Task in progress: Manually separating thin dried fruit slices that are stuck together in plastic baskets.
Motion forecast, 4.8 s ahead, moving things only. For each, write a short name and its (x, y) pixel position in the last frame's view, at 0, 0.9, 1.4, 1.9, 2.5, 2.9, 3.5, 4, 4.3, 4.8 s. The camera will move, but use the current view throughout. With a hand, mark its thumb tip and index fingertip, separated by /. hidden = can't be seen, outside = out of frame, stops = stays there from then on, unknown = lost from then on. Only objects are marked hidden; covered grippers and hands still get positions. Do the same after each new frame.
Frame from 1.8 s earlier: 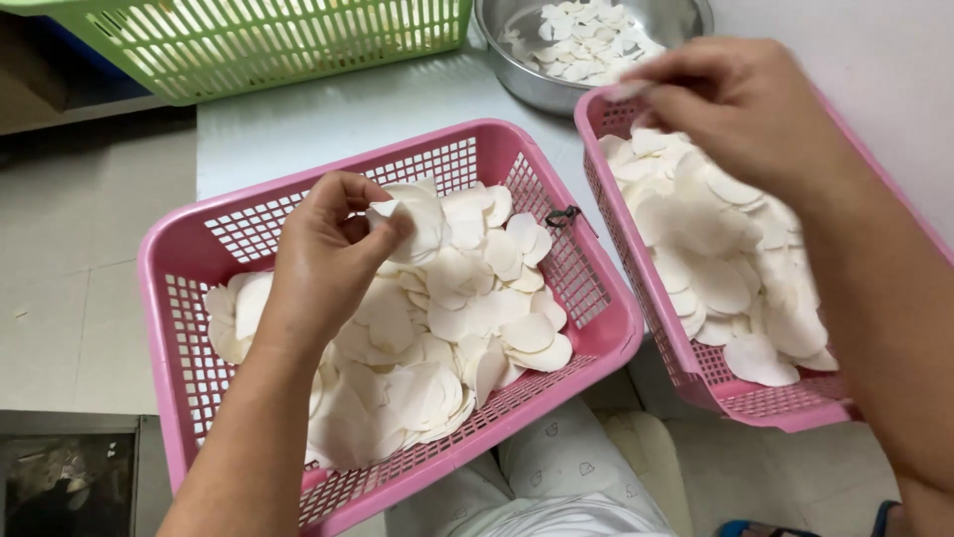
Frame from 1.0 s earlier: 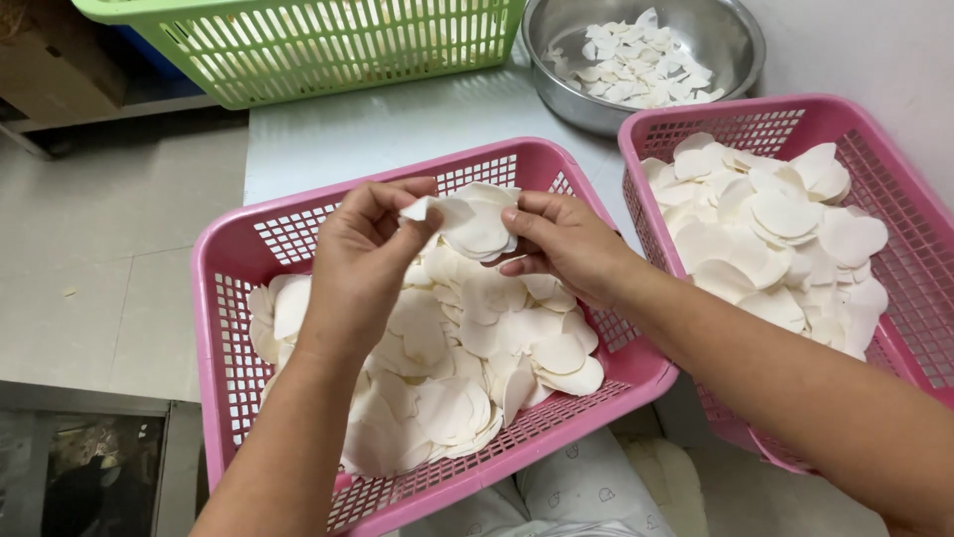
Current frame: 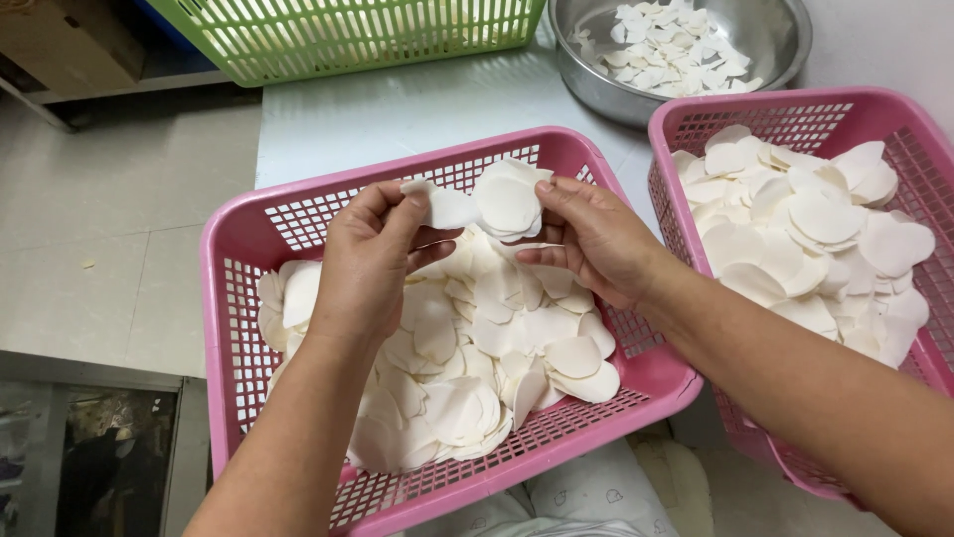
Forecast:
stack of white dried slices: (492, 201) (488, 209) (488, 218) (487, 222) (487, 223) (493, 225) (484, 232) (490, 229) (504, 233) (506, 232)
left hand: (417, 197)/(424, 195) (451, 214)/(449, 212) (448, 214)/(435, 191) (486, 216)/(473, 201) (463, 235)/(458, 192) (500, 228)/(483, 204) (474, 245)/(484, 205) (477, 239)/(491, 195) (496, 269)/(507, 209) (528, 264)/(495, 214)
right hand: (540, 187)/(514, 190) (530, 205)/(510, 197) (514, 223)/(502, 197) (501, 244)/(492, 199) (517, 212)/(514, 187) (512, 221)/(512, 205) (516, 210)/(509, 208) (518, 211)/(522, 197) (508, 230)/(520, 206) (505, 232)/(510, 205)

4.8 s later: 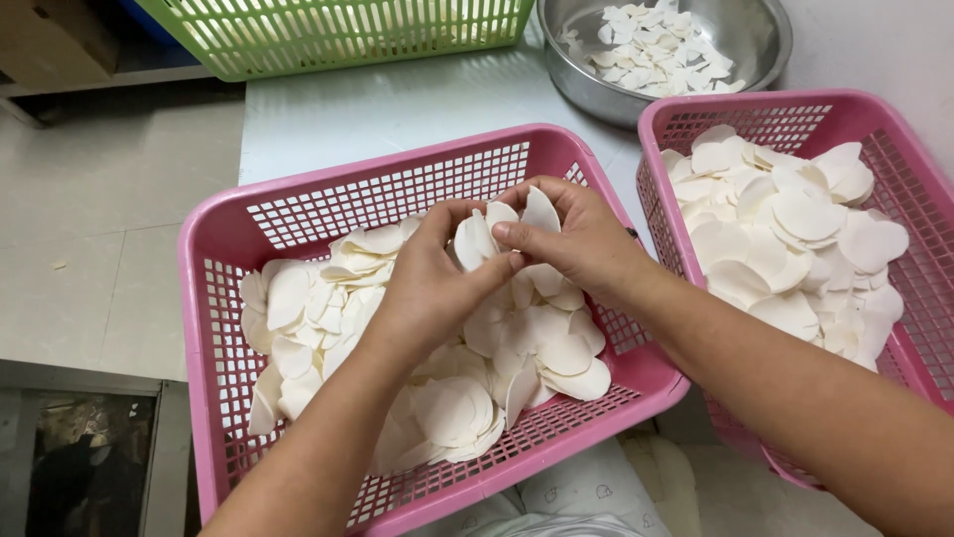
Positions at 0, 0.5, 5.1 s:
left hand: (518, 262)/(484, 212) (474, 261)/(474, 206) (497, 218)/(477, 150)
right hand: (494, 230)/(498, 203) (511, 214)/(509, 187) unknown

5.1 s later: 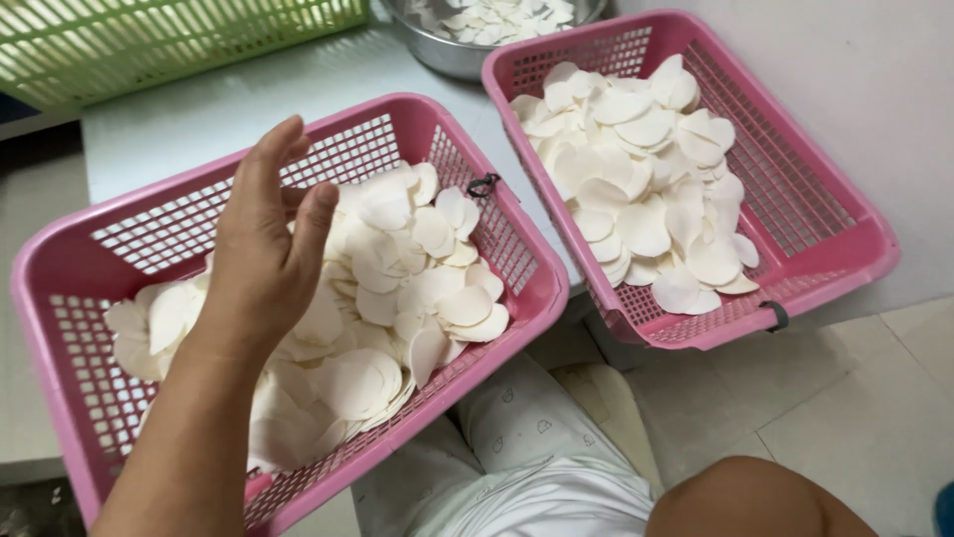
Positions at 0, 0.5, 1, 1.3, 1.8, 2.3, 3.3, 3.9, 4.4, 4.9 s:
stack of white dried slices: hidden hidden hidden hidden hidden (354, 226) (353, 198) (379, 197) (375, 212) (371, 215)
left hand: (330, 184)/(296, 121) (327, 197)/(297, 135) (321, 192)/(286, 132) (309, 191)/(277, 131) (323, 262)/(325, 240) (338, 249)/(330, 222) (332, 206)/(332, 174) (366, 238)/(365, 185) (369, 224)/(328, 152) (373, 228)/(322, 162)

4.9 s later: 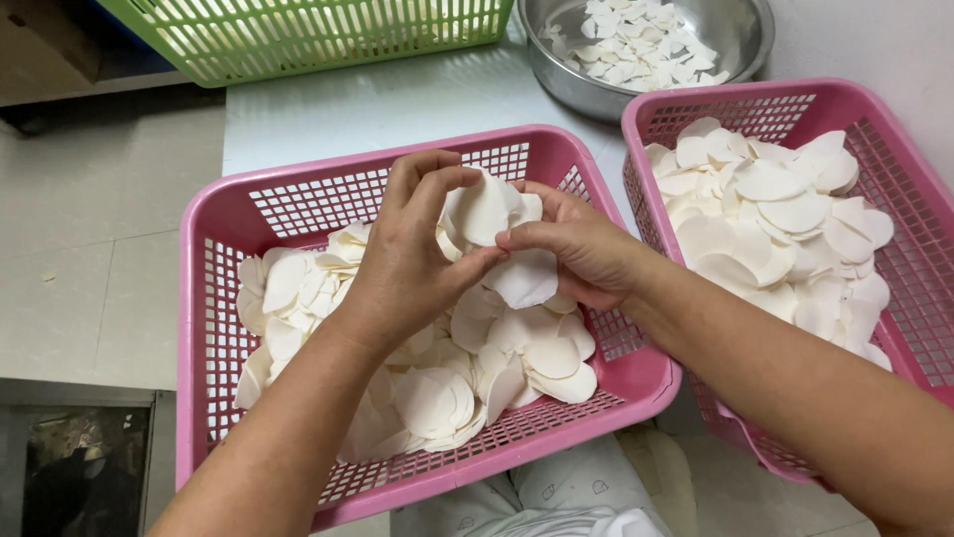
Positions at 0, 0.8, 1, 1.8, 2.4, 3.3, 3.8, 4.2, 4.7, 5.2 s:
stack of white dried slices: (502, 236) (504, 247) (506, 252) (503, 235) (497, 230) (481, 229) (491, 231) (491, 239) (468, 236) (452, 244)
left hand: (505, 249)/(477, 178) (483, 231)/(502, 187) (479, 227)/(497, 195) (443, 202)/(448, 187) (420, 188)/(430, 174) (415, 187)/(416, 184) (449, 209)/(440, 197) (482, 247)/(456, 211) (452, 244)/(438, 203) (434, 247)/(429, 210)
right hand: (499, 232)/(488, 197) (487, 255)/(485, 206) (491, 251)/(488, 204) (509, 226)/(495, 197) (509, 228)/(498, 198) (508, 241)/(488, 201) (524, 196)/(493, 189) (529, 190)/(493, 190) (506, 217)/(489, 185) (505, 241)/(485, 223)

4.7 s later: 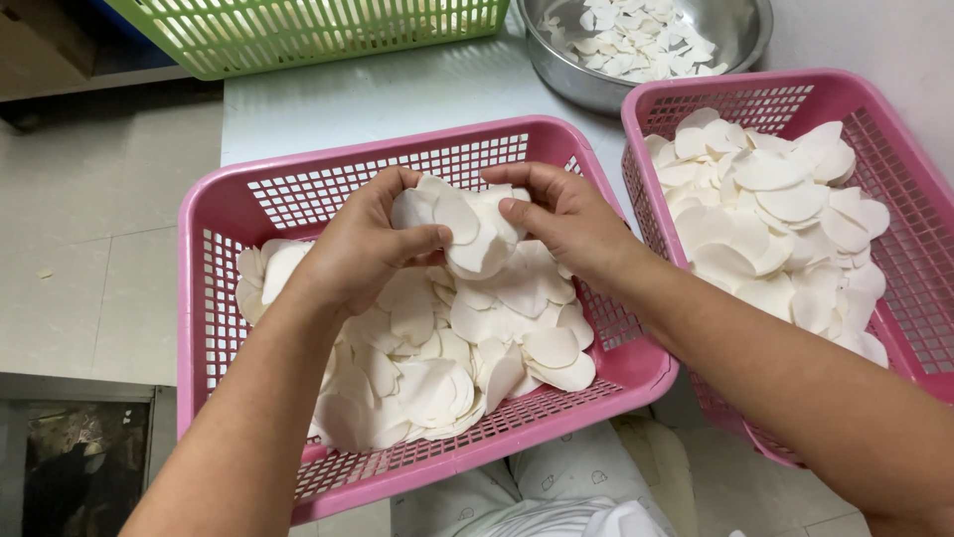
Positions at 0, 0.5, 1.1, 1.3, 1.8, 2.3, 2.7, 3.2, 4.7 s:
stack of white dried slices: (465, 227) (449, 234) (449, 231) (452, 233) (450, 236) (453, 238) (454, 219) (461, 205) (468, 201)
left hand: (449, 234)/(435, 194) (431, 238)/(426, 201) (433, 234)/(424, 198) (433, 236)/(426, 199) (429, 240)/(427, 201) (425, 245)/(435, 200) (433, 220)/(434, 175) (425, 222)/(436, 162) (430, 216)/(439, 177)
right hand: (502, 207)/(485, 175) (502, 232)/(482, 214) (493, 255)/(483, 210) (501, 237)/(485, 214) (523, 173)/(508, 165) (500, 75)/(490, 48) (490, 218)/(469, 206) (522, 182)/(502, 162) (527, 170)/(518, 171)

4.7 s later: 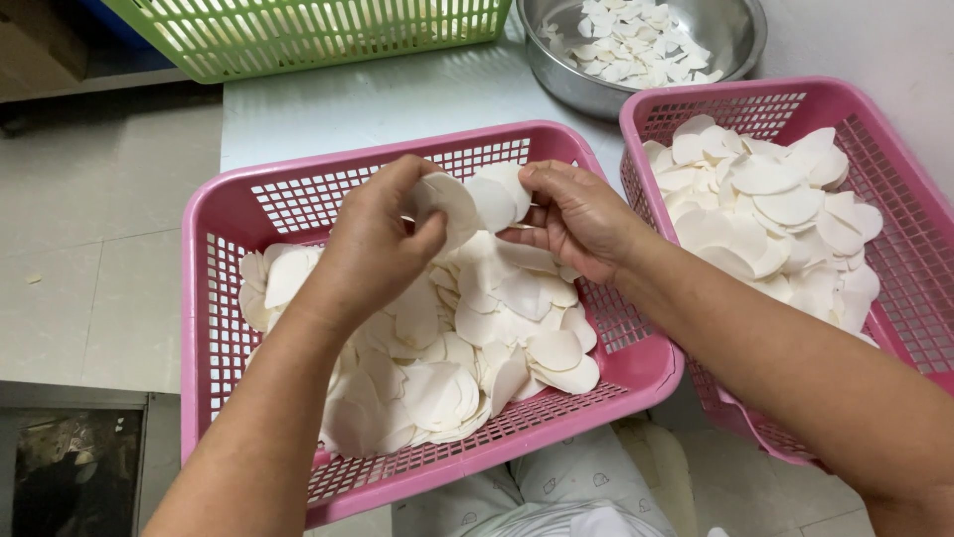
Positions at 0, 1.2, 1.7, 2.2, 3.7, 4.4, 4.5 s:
stack of white dried slices: (470, 204) (458, 210) (482, 208) (489, 237) hidden hidden hidden
left hand: (432, 220)/(441, 180) (440, 225)/(445, 173) (464, 210)/(478, 162) (472, 193)/(496, 159) (476, 270)/(481, 206) (492, 275)/(489, 199) (488, 278)/(491, 202)
right hand: (528, 174)/(519, 175) (520, 233)/(481, 181) (472, 227)/(470, 185) (462, 237)/(467, 214) (524, 296)/(507, 237) (527, 272)/(506, 221) (524, 273)/(502, 223)

